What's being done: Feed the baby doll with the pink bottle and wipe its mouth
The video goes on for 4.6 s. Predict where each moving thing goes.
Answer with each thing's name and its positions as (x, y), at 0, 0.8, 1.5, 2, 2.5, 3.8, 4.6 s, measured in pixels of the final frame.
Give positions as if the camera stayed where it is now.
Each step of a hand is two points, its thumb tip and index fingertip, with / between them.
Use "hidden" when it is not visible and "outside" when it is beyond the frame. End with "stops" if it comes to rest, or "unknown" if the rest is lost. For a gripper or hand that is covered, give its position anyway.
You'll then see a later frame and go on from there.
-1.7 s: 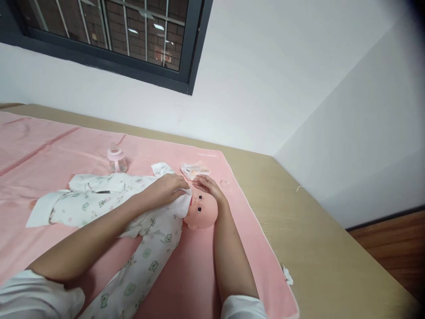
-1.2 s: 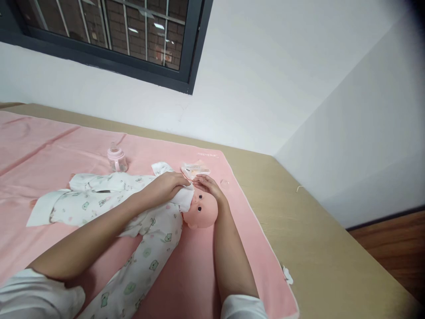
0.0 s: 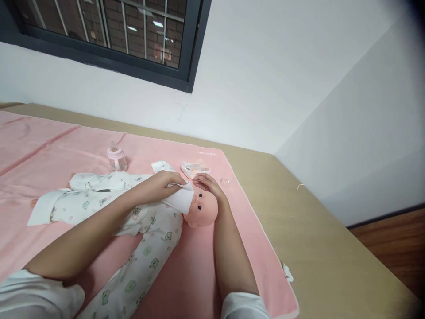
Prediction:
white wipe: (182, 198) (181, 211) (180, 204) (180, 201) (181, 199) (180, 198) (181, 210)
left hand: (179, 185)/(186, 193) (184, 200)/(177, 204) (180, 193)/(184, 197) (184, 189)/(188, 194) (183, 188)/(191, 193) (180, 188)/(189, 191) (181, 202)/(180, 208)

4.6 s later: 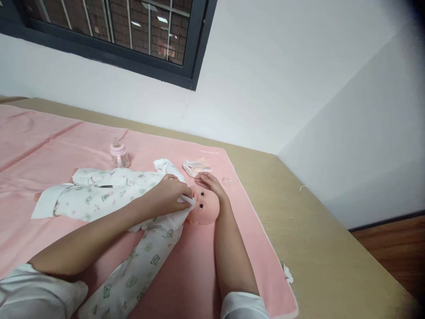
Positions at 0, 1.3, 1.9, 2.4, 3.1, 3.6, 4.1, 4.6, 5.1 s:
white wipe: (183, 208) (183, 199) (184, 203) (182, 181) (151, 165) (166, 155) (180, 156) (181, 159) (184, 162)
left hand: (183, 200)/(182, 206) (182, 187)/(192, 194) (190, 191)/(197, 199) (181, 179)/(191, 184) (170, 166)/(181, 168) (112, 127)/(113, 122) (117, 158)/(117, 144) (123, 159)/(122, 150) (123, 159)/(123, 146)
right hand: (201, 176)/(200, 174) (202, 176)/(200, 174) (201, 176)/(200, 174) (205, 171)/(202, 167) (183, 172)/(183, 172) (214, 159)/(220, 157) (216, 159)/(215, 154) (205, 170)/(205, 162) (223, 175)/(230, 170)

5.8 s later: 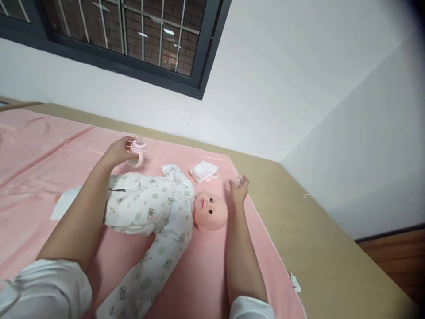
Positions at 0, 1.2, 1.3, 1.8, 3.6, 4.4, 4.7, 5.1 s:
pink baby bottle: (137, 152) (180, 167) (180, 166) (186, 170) (234, 180) stops
clear bottle cap: (239, 181) (201, 161) (199, 161) (193, 155) (239, 173) stops
left hand: (139, 157)/(137, 141) (181, 176)/(192, 154) (182, 177)/(191, 150) (188, 181)/(192, 152) (174, 266)/(202, 256) (179, 280)/(190, 281) (175, 277)/(194, 279) (173, 268)/(194, 269)
right hand: (231, 180)/(242, 174) (188, 175)/(202, 144) (190, 175)/(205, 141) (185, 188)/(202, 142) (227, 182)/(247, 172) (232, 187)/(247, 177) (234, 187)/(250, 179) (236, 188)/(251, 180)

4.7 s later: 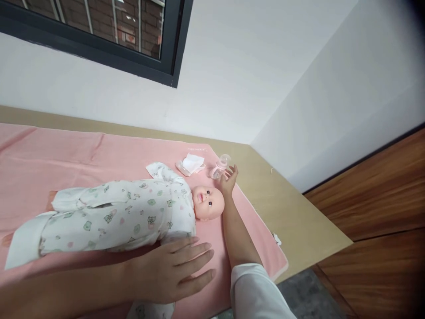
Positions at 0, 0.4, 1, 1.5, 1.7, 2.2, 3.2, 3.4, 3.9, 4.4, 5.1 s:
left hand: (195, 277)/(213, 272) (191, 269)/(210, 262) (192, 270)/(210, 260) (192, 269)/(207, 256) (190, 266)/(206, 256) (194, 275)/(200, 270) (187, 289)/(169, 305) (189, 296)/(172, 305) (190, 298)/(168, 306) (187, 286)/(172, 302) (196, 289)/(176, 294)

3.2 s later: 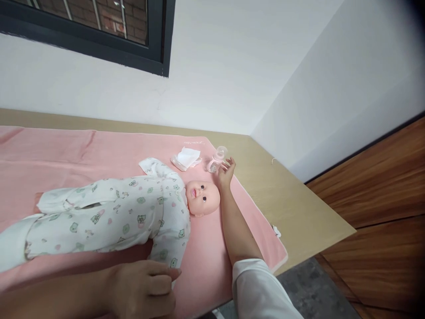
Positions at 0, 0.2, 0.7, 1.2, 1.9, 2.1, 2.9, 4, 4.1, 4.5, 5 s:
pink baby bottle: (217, 160) (217, 160) (217, 160) (217, 160) (217, 160) (217, 160) (217, 160) (190, 153) (172, 164) (144, 184) (145, 189)
clear bottle cap: (222, 152) (222, 152) (222, 152) (222, 152) (222, 152) (222, 152) (222, 152) (200, 136) (184, 143) (154, 164) (166, 171)
left hand: (176, 290)/(158, 307) (179, 297)/(161, 307) (180, 298)/(157, 308) (177, 286)/(162, 302) (186, 288)/(166, 294) (179, 282)/(164, 297) (182, 292)/(159, 305) (152, 207)/(157, 193) (147, 196)/(146, 174) (149, 197)/(143, 166) (145, 198)/(154, 174)
right hand: (220, 167)/(229, 158) (219, 166)/(229, 158) (219, 167)/(229, 158) (219, 167)/(229, 158) (220, 166)/(230, 156) (221, 161)/(233, 151) (214, 165)/(230, 153) (186, 161)/(208, 126) (169, 173)/(190, 131) (139, 205)/(161, 148) (159, 191)/(173, 143)

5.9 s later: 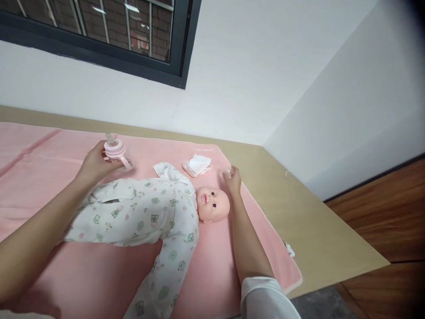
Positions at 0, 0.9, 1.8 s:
pink baby bottle: (116, 152) (114, 163) (124, 167)
left hand: (133, 156)/(119, 145) (120, 169)/(112, 153) (197, 178)/(198, 174)

